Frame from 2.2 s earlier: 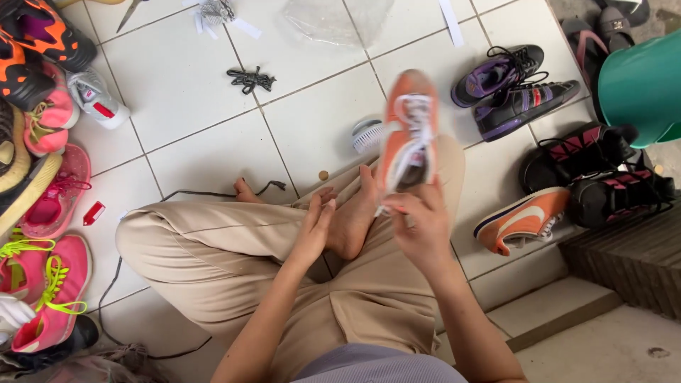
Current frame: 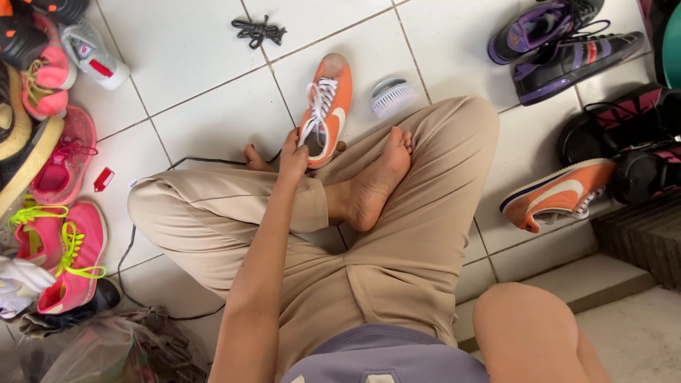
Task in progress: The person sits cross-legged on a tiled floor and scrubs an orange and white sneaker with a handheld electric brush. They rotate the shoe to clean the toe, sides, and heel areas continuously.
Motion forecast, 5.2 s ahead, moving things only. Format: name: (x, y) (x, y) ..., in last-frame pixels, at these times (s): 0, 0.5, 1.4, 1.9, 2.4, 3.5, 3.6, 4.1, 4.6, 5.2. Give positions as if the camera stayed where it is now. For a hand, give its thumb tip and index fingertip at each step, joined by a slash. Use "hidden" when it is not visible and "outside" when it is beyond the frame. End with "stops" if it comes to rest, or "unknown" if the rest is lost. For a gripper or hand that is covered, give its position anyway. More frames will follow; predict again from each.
orange and white sneaker: (326, 111) (345, 108) (341, 169) (342, 168) (343, 166) (341, 139) (343, 141) (344, 142) (331, 154) (328, 150)
left hand: (303, 148)/(300, 124) (309, 164)/(311, 129) (309, 214)/(311, 179) (311, 214)/(309, 177) (311, 211)/(311, 174) (340, 211)/(323, 174) (336, 209)/(322, 182) (316, 170)/(327, 165) (311, 171)/(317, 178) (308, 168)/(320, 170)

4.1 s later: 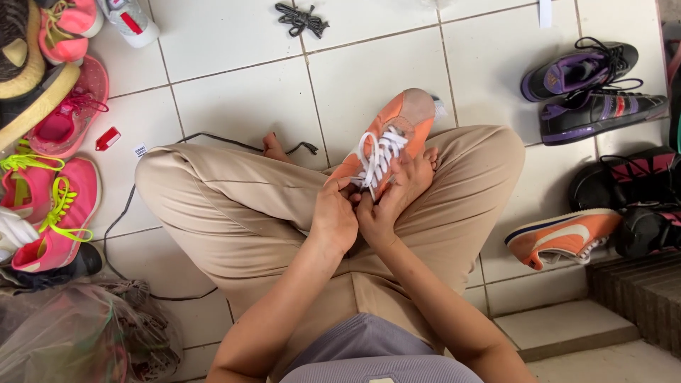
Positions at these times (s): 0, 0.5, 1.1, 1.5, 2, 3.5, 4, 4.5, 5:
orange and white sneaker: (383, 149) (366, 159) (359, 153) (366, 161) (372, 170) (363, 158) (361, 165) (362, 167) (352, 162)
pale blue handheld scrub brush: (439, 107) (439, 107) (439, 107) (439, 107) (439, 107) (439, 107) (419, 111) (419, 122) (426, 118)
left hand: (350, 172)/(360, 169) (345, 172)/(349, 180) (336, 168)/(346, 172) (346, 178)/(349, 181) (349, 194)/(355, 193) (329, 164)/(343, 161) (332, 166)/(344, 164) (334, 167)/(344, 170) (327, 161)/(358, 156)
right hand: (375, 183)/(395, 153) (354, 209)/(374, 170) (454, 179)/(480, 163) (425, 102)/(430, 74) (402, 119)/(404, 115) (430, 75)/(414, 82) (410, 130)/(412, 95) (409, 129)/(428, 118) (416, 132)/(433, 116)

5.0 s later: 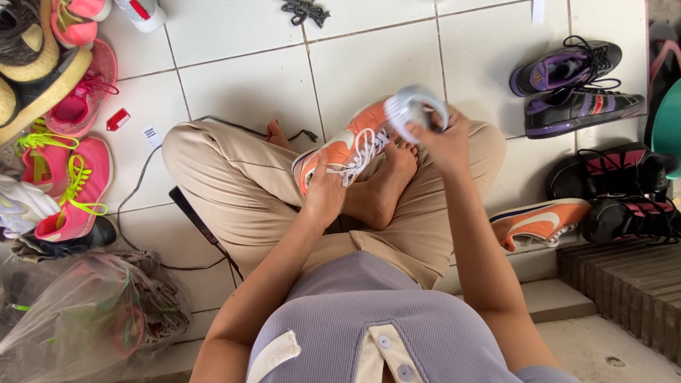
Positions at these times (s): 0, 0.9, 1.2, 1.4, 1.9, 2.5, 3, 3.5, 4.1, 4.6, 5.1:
orange and white sneaker: (346, 151) (324, 169) (330, 175) (316, 177) (350, 165) (362, 166) (356, 175) (349, 183) (348, 181) (350, 176) (350, 174)
pale blue handheld scrub brush: (415, 112) (377, 146) (389, 139) (353, 172) (409, 137) (437, 128) (428, 149) (387, 166) (384, 159) (391, 155) (388, 164)
left hand: (323, 150)/(352, 145) (359, 199)/(352, 166) (354, 206)/(350, 181) (358, 202)/(359, 171) (378, 198)/(383, 178) (384, 202)/(386, 178) (379, 212)/(376, 194) (385, 217)/(377, 193) (377, 213)/(373, 186) (368, 208)/(372, 188) (379, 207)/(384, 179)
right hand: (405, 125)/(421, 110) (369, 165)/(367, 126) (378, 162)/(381, 121) (349, 191)/(343, 147) (393, 163)/(403, 113) (416, 140)/(435, 110) (405, 163)/(422, 130) (371, 186)/(376, 144) (368, 179)/(371, 135) (372, 173)/(380, 130) (377, 175)/(381, 133)

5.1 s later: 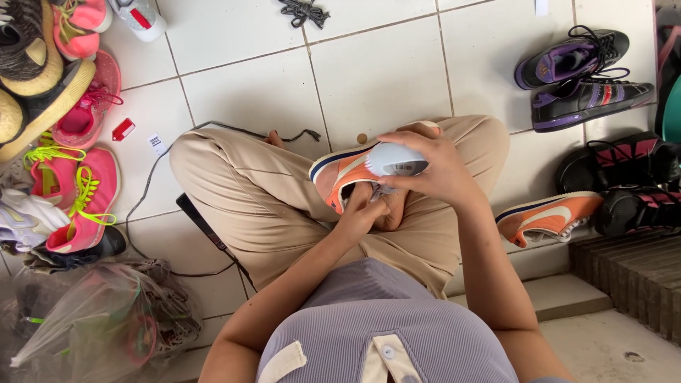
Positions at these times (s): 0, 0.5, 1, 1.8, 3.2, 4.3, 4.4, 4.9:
orange and white sneaker: (356, 172) (354, 170) (361, 178) (363, 180) (320, 163) (326, 161) (321, 166) (324, 159)
pale blue handheld scrub brush: (396, 161) (390, 166) (396, 153) (392, 150) (357, 136) (344, 127) (332, 138) (354, 124)
left hand: (387, 204)/(391, 177) (382, 208)/(388, 178) (391, 224)/(391, 207) (390, 221)/(388, 198) (351, 159)/(345, 153) (334, 186)/(275, 135) (335, 186)/(273, 134) (333, 186)/(268, 138)
right hand: (385, 173)/(388, 130) (377, 183)/(381, 136) (380, 180)/(390, 130) (378, 171)/(376, 126) (345, 154)/(357, 124) (338, 147)/(334, 114) (326, 158)/(318, 124) (346, 144)/(342, 113)

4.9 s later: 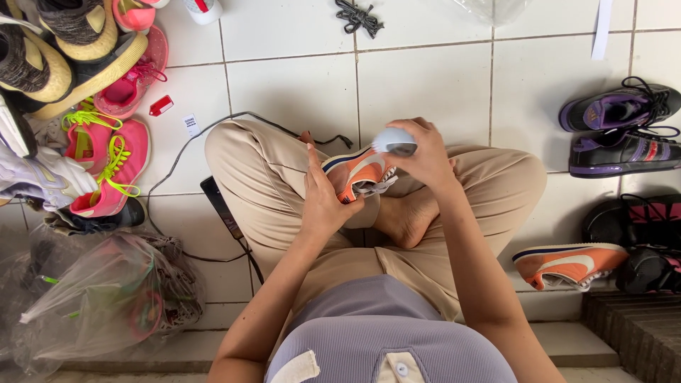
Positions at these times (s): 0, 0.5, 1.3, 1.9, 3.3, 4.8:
orange and white sneaker: (360, 173) (364, 172) (349, 178) (361, 174) (372, 178) (361, 188)
pale blue handheld scrub brush: (395, 143) (409, 141) (377, 164) (399, 147) (408, 148) (378, 167)
left hand: (363, 200)/(309, 144) (361, 199)/(308, 148) (363, 200)/(311, 146) (359, 201)/(324, 148) (359, 205)/(335, 164) (357, 204)/(332, 160)
right hand: (382, 161)/(385, 131) (392, 153)/(397, 124) (367, 180)/(367, 148) (386, 160)/(390, 131) (400, 163)/(397, 135) (369, 179)/(370, 147)

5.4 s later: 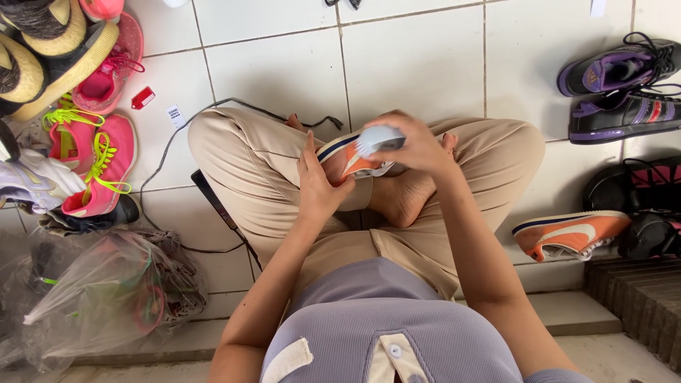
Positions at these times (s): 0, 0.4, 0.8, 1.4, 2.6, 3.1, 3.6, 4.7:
orange and white sneaker: (349, 159) (358, 157) (362, 149) (361, 157) (370, 141) (362, 149) (359, 155) (365, 150)
pale blue handheld scrub brush: (380, 140) (382, 127) (408, 113) (409, 116) (343, 152) (397, 104) (386, 120) (408, 107)
left hand: (351, 179)/(311, 132) (357, 191)/(325, 140) (352, 190)/(311, 142) (358, 189)/(309, 147) (357, 190)/(319, 150) stops
right hand: (368, 162)/(369, 128) (370, 150)/(371, 115) (394, 130)/(400, 100) (399, 133)/(402, 106) (333, 173)/(328, 135) (384, 123)/(394, 95) (374, 139)/(383, 108) (407, 125)/(404, 99)

